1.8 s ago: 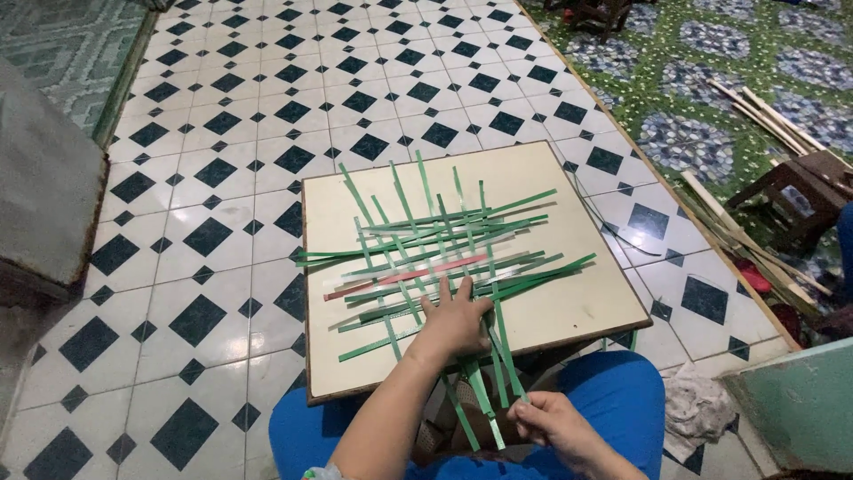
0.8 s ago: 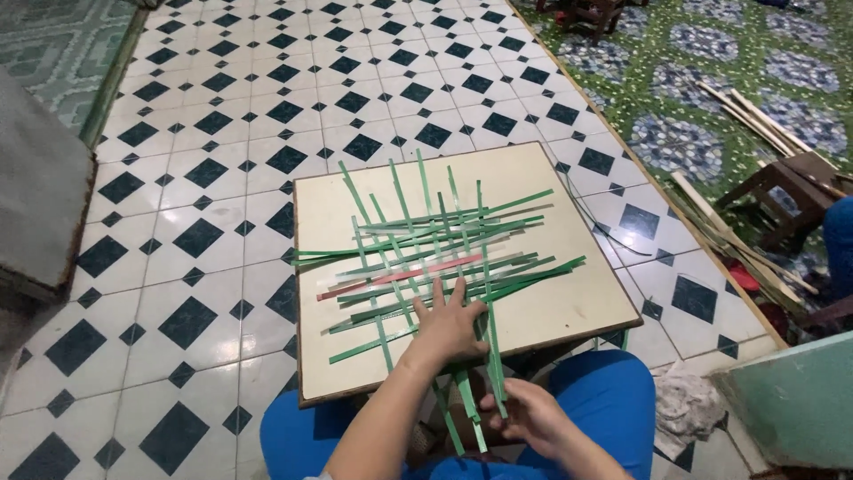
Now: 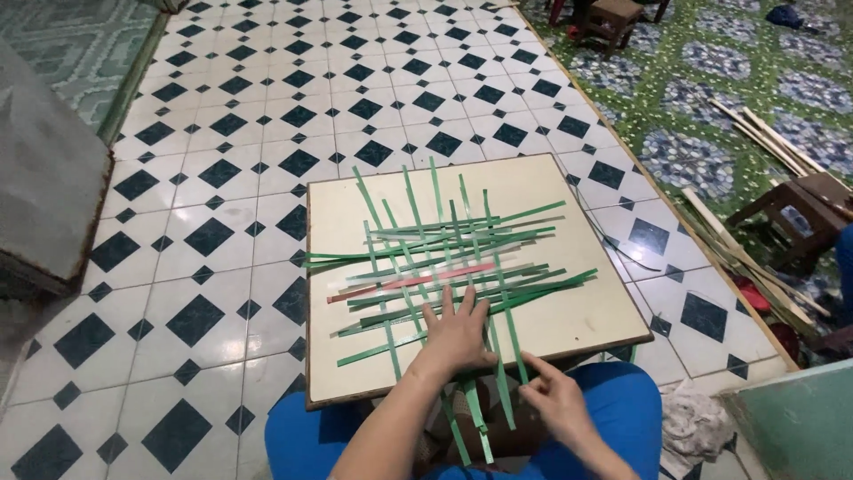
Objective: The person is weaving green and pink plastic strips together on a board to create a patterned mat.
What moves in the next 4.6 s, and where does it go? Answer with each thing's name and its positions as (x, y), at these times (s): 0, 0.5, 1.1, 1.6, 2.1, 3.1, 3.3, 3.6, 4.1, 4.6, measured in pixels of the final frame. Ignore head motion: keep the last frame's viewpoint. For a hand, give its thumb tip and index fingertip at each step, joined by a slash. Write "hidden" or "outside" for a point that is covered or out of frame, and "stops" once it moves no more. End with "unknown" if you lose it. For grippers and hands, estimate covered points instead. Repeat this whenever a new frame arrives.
left hand: (496, 361)/(487, 302) (496, 362)/(486, 303) (495, 355)/(479, 305) (499, 351)/(478, 302) (481, 290)/(472, 267) (472, 337)/(461, 295) (474, 338)/(461, 294) (473, 339)/(463, 295) (446, 334)/(451, 287) (454, 322)/(451, 284)
right hand: (521, 390)/(520, 356) (519, 372)/(517, 338) (490, 339)/(488, 334) (496, 333)/(492, 327) (497, 335)/(494, 323) (474, 320)/(471, 311) (461, 274)/(467, 270) (455, 270)/(466, 268) (451, 330)/(456, 320) (459, 325)/(456, 315)

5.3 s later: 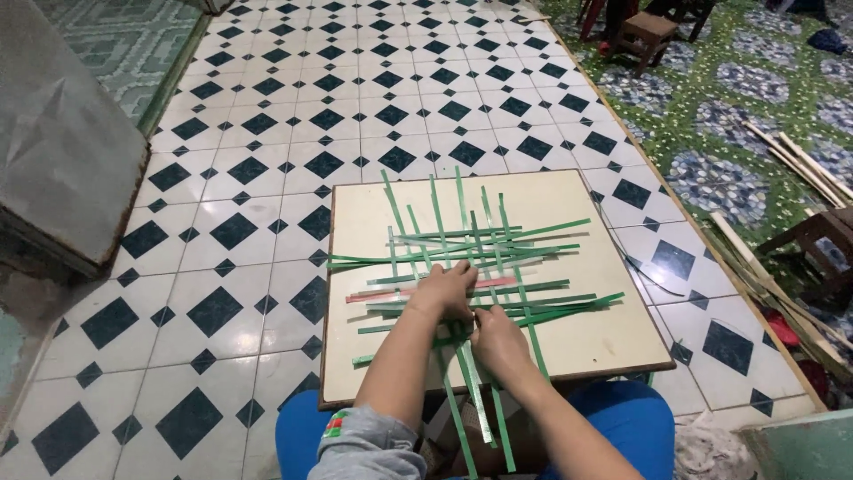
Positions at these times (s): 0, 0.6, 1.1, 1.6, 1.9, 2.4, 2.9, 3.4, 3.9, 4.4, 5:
left hand: (471, 320)/(475, 278) (463, 338)/(448, 302) (463, 345)/(451, 300) (456, 352)/(449, 299) (439, 367)/(439, 323) (434, 351)/(435, 318) (403, 362)/(392, 348) (406, 331)/(406, 321) (400, 333)/(411, 323) (414, 332)/(418, 316) (400, 243)/(401, 235)
right hand: (479, 332)/(478, 317) (459, 331)/(462, 315) (458, 338)/(460, 315) (465, 342)/(459, 314) (455, 325)/(452, 310) (459, 328)/(450, 313) (459, 327)/(449, 311) (461, 327)/(448, 312) (461, 329)/(447, 310) (461, 329)/(447, 311) (438, 272)/(440, 240)

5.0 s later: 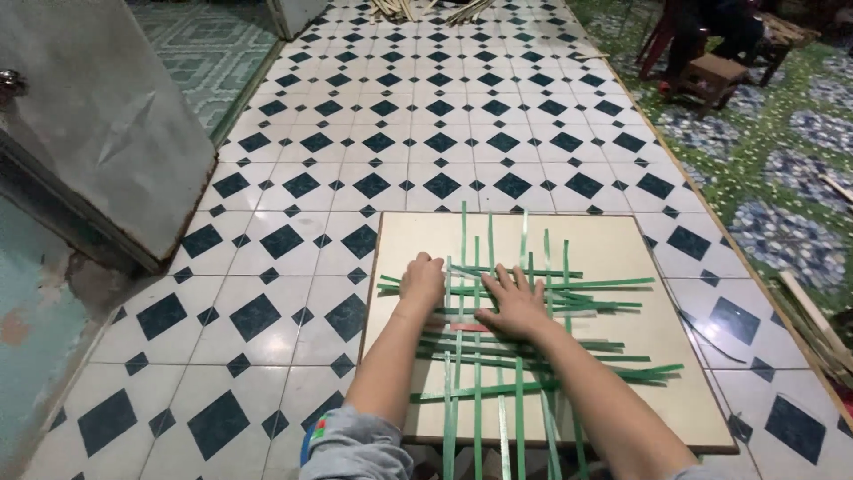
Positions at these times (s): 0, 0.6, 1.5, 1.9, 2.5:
left hand: (440, 275)/(442, 267) (455, 314)/(462, 264) (460, 315)/(458, 259) (460, 316)/(458, 259) (472, 316)/(468, 275)
right hand: (478, 310)/(482, 277) (476, 311)/(479, 277) (477, 313)/(485, 270) (475, 318)/(487, 271) (488, 305)/(501, 263)

